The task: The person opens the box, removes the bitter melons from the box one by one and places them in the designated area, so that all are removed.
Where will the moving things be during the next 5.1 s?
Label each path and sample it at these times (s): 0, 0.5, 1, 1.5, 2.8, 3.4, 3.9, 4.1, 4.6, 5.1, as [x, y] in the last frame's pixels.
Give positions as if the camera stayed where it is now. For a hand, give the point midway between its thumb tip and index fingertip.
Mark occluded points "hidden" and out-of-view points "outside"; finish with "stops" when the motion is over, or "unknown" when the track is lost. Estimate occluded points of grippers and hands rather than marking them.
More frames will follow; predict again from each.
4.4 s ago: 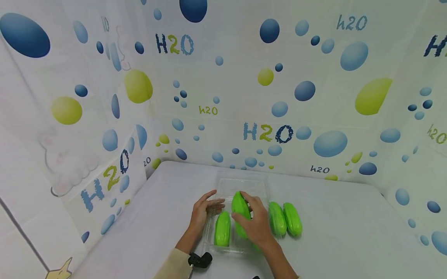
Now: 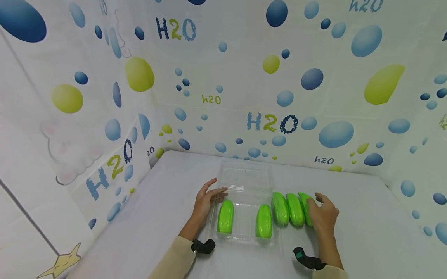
green bitter melon: [264, 222] [264, 222] hidden hidden [253, 219] [254, 207] [259, 199] [263, 196] [281, 190] [290, 188]
right hand: [307, 196] [270, 190] [244, 209] [245, 214] [242, 212] [241, 199] [246, 190] [251, 186] [268, 180] [280, 177]

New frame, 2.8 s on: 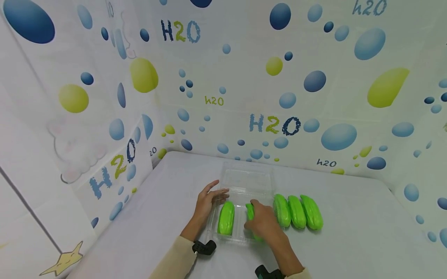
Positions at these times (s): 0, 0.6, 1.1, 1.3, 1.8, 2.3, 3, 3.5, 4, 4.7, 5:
green bitter melon: [254, 220] [256, 208] [261, 200] [265, 197] [283, 192] [292, 190] [314, 190] [328, 195] [329, 204] [324, 211] [323, 212]
right hand: [244, 213] [243, 200] [248, 191] [253, 188] [270, 181] [282, 178] [309, 183] [325, 190] [326, 200] [323, 206] [324, 205]

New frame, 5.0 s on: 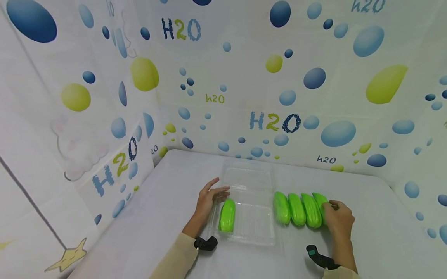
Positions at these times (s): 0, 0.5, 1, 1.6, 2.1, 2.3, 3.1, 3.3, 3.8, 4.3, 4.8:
green bitter melon: [227, 215] [227, 215] [227, 215] [227, 215] [227, 215] [227, 215] [227, 215] [227, 215] [227, 218] [234, 216] [238, 214]
right hand: [324, 202] [329, 196] [319, 189] [299, 183] [278, 183] [271, 184] [222, 202] [218, 205] [219, 205] [224, 205] [230, 208]

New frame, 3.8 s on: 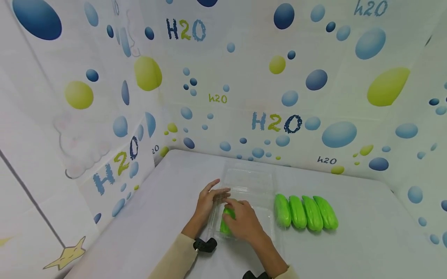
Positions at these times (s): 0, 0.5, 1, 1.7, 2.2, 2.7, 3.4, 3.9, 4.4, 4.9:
green bitter melon: [228, 219] [235, 218] [239, 216] [246, 212] [257, 204] [273, 197] [305, 194] [324, 193] [332, 198] [340, 202]
right hand: [220, 206] [224, 206] [231, 208] [236, 206] [246, 199] [262, 191] [299, 186] [320, 187] [328, 193] [338, 195]

